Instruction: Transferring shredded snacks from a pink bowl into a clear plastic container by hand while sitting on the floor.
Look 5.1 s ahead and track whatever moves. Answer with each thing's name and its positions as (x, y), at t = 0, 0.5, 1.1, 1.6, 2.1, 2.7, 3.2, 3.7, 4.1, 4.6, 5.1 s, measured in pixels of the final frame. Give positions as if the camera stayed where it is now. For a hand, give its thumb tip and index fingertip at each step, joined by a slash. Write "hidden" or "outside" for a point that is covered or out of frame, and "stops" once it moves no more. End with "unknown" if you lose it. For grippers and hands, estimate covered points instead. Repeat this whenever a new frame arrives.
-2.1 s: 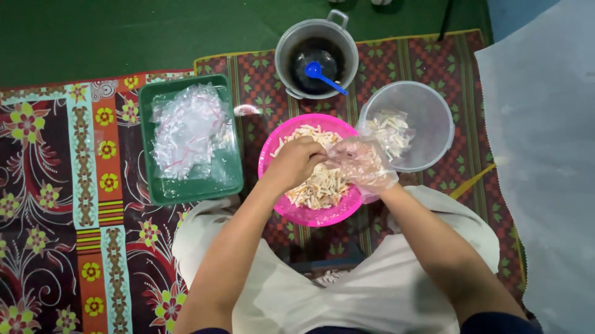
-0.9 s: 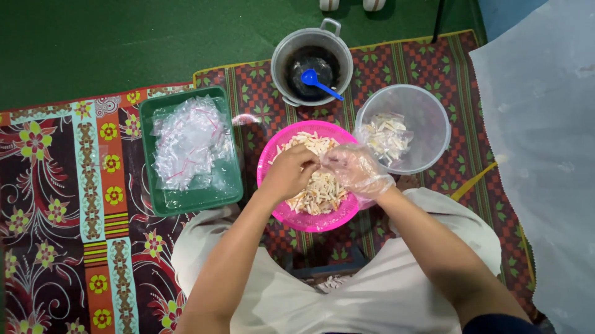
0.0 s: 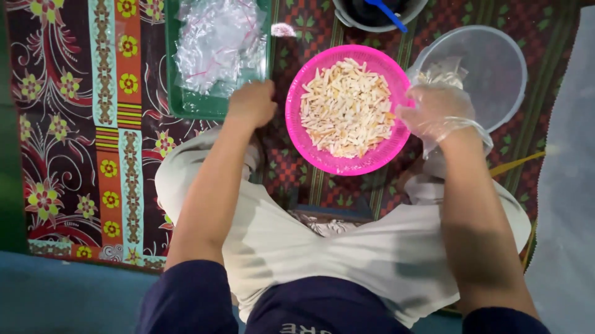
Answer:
small clear zip bag: hidden hidden (326, 51) (374, 53) (366, 85) (372, 76) (368, 79) (374, 90) (372, 93) (330, 60) (324, 63)
left hand: (270, 104)/(266, 96) (243, 104)/(239, 77) (309, 63)/(300, 33) (352, 67)/(351, 36) (353, 89)/(357, 86) (358, 88)/(357, 88) (365, 97)/(363, 94) (355, 96)/(363, 94) (351, 105)/(352, 107) (324, 70)/(324, 65) (316, 72)/(315, 71)
right hand: (395, 109)/(409, 97) (382, 118)/(389, 107) (364, 99)/(377, 63) (389, 68)/(393, 65) (371, 92)/(377, 96) (365, 85)/(375, 79) (373, 89)/(373, 81) (373, 92)/(374, 85) (384, 103)/(382, 90) (379, 110)/(380, 110) (339, 145)/(346, 104)

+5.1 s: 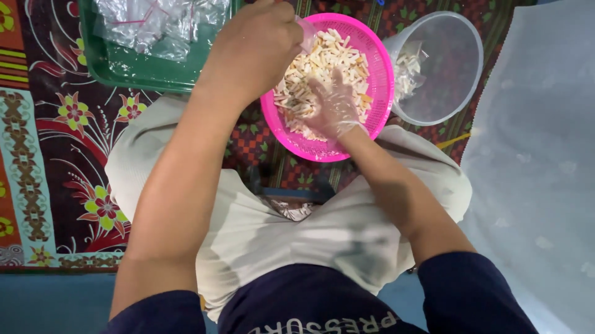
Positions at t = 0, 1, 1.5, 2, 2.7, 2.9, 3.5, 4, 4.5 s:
small clear zip bag: (306, 33) (306, 28) (301, 24) (315, 36) (332, 62) (324, 50) (300, 35) (300, 37) (333, 62)
left hand: (295, 43)/(293, 42) (288, 38)/(290, 35) (290, 29)/(288, 31) (308, 46)/(301, 43) (320, 66)/(316, 67) (313, 57)/(308, 55) (286, 43)/(276, 43) (291, 48)/(287, 44) (318, 66)/(319, 67)
right hand: (300, 125)/(309, 79) (362, 70)/(361, 80) (308, 90)/(306, 92) (358, 59)/(359, 49) (363, 61)/(364, 55) (336, 79)/(332, 88) (292, 127)/(297, 113) (307, 91)/(301, 93) (355, 65)/(356, 59)

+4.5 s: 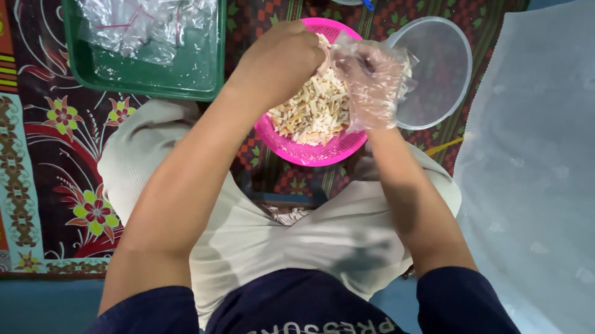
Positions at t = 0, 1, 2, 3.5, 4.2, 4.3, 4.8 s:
small clear zip bag: (324, 59) (300, 31) (320, 53) (304, 38) (335, 54) (334, 57) (334, 61)
left hand: (309, 63)/(310, 64) (279, 40)/(272, 37) (306, 60)/(305, 64) (296, 41)/(292, 37) (312, 60)/(315, 61) (311, 61)/(313, 62) (325, 65)/(322, 59)
right hand: (346, 63)/(347, 57) (297, 120)/(304, 116) (348, 54)/(354, 44) (277, 114)/(274, 112) (346, 66)/(343, 56) (351, 67)/(342, 52) (340, 82)/(340, 61)

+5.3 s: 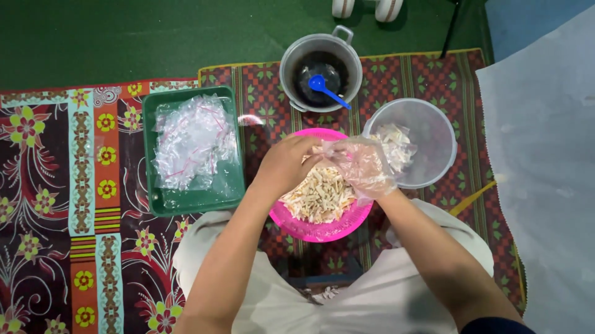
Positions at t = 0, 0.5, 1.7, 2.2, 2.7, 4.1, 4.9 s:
small clear zip bag: hidden hidden hidden hidden (261, 132) (332, 186) (324, 207)
left hand: (317, 159)/(320, 148) (317, 158)/(318, 158) (218, 167)/(208, 154) (225, 170)/(219, 160) (259, 146)/(249, 126) (314, 194)/(312, 189) (324, 221)/(322, 216)
right hand: (330, 160)/(333, 149) (328, 163)/(328, 150) (407, 119)/(413, 116) (379, 135)/(383, 136) (358, 187)/(359, 165) (343, 193)/(342, 190) (325, 215)/(327, 214)

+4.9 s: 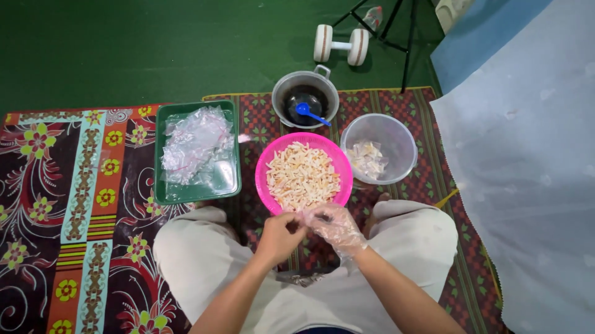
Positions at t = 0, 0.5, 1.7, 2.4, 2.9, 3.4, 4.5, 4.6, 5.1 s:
small clear zip bag: (305, 217) (306, 207) (292, 206) (296, 200) (302, 199) (298, 195) (299, 196) (298, 194) (297, 192)
left hand: (305, 231)/(303, 228) (297, 215)/(301, 214) (290, 208)/(287, 209) (292, 204)/(291, 201) (297, 202)/(294, 199) (293, 201)/(293, 200) (298, 201)/(296, 196) (299, 201)/(296, 197) (295, 199)/(291, 199)
right hand: (305, 223)/(307, 221) (308, 210)/(309, 205) (316, 199)/(321, 198) (318, 183)/(314, 181) (301, 193)/(308, 183) (311, 190)/(311, 189) (323, 186)/(318, 185) (321, 185)/(318, 181) (304, 194)/(304, 190)

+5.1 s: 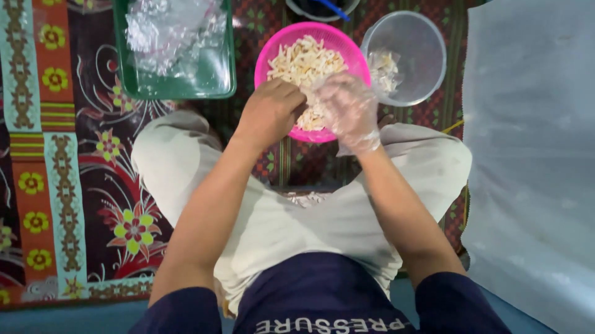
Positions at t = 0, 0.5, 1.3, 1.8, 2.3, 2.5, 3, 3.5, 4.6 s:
small clear zip bag: (310, 93) (303, 92) (311, 92) (312, 100) (316, 106) (317, 113) (311, 116) (371, 60) hidden
left hand: (307, 102)/(301, 101) (299, 99)/(297, 98) (303, 103)/(299, 104) (307, 110)/(307, 105) (313, 109)/(316, 95) (311, 111)/(309, 108) (307, 113)/(307, 113) (278, 121)/(285, 107) (151, 98)/(148, 81)
right hand: (321, 97)/(321, 91) (328, 126)/(335, 125) (321, 92)/(323, 86) (318, 120)/(320, 99) (317, 116)/(320, 105) (318, 114)/(321, 105) (314, 115)/(315, 110) (375, 70)/(378, 68) (316, 142)/(316, 131)

